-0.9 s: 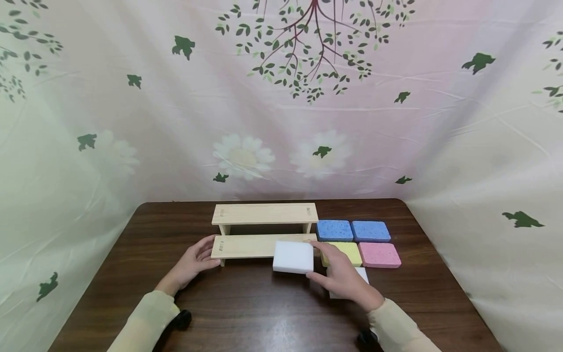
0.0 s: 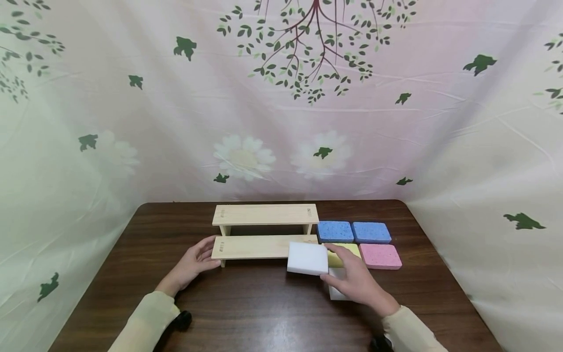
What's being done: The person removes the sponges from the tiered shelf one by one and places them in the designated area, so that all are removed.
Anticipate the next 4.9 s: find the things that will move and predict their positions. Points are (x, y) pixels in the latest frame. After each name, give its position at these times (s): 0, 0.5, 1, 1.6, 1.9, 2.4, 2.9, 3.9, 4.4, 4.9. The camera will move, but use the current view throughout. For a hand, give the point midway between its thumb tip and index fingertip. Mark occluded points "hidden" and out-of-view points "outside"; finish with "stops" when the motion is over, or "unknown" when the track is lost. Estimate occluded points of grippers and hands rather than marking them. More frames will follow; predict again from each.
white sponge: (308, 258) (318, 258) (326, 258) (339, 261) (346, 264) (361, 269) (379, 272) (395, 279) (403, 285) (396, 287)
right hand: (327, 263) (337, 263) (345, 264) (358, 267) (365, 268) (380, 273) (399, 277) (416, 284) (424, 290) (418, 292)

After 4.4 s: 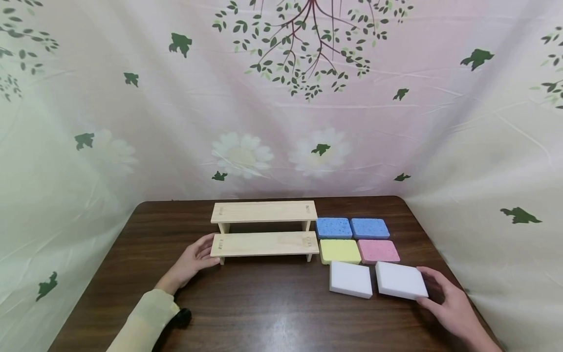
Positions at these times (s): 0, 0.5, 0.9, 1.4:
right hand: (422, 285) (416, 287) (410, 286) (410, 287)

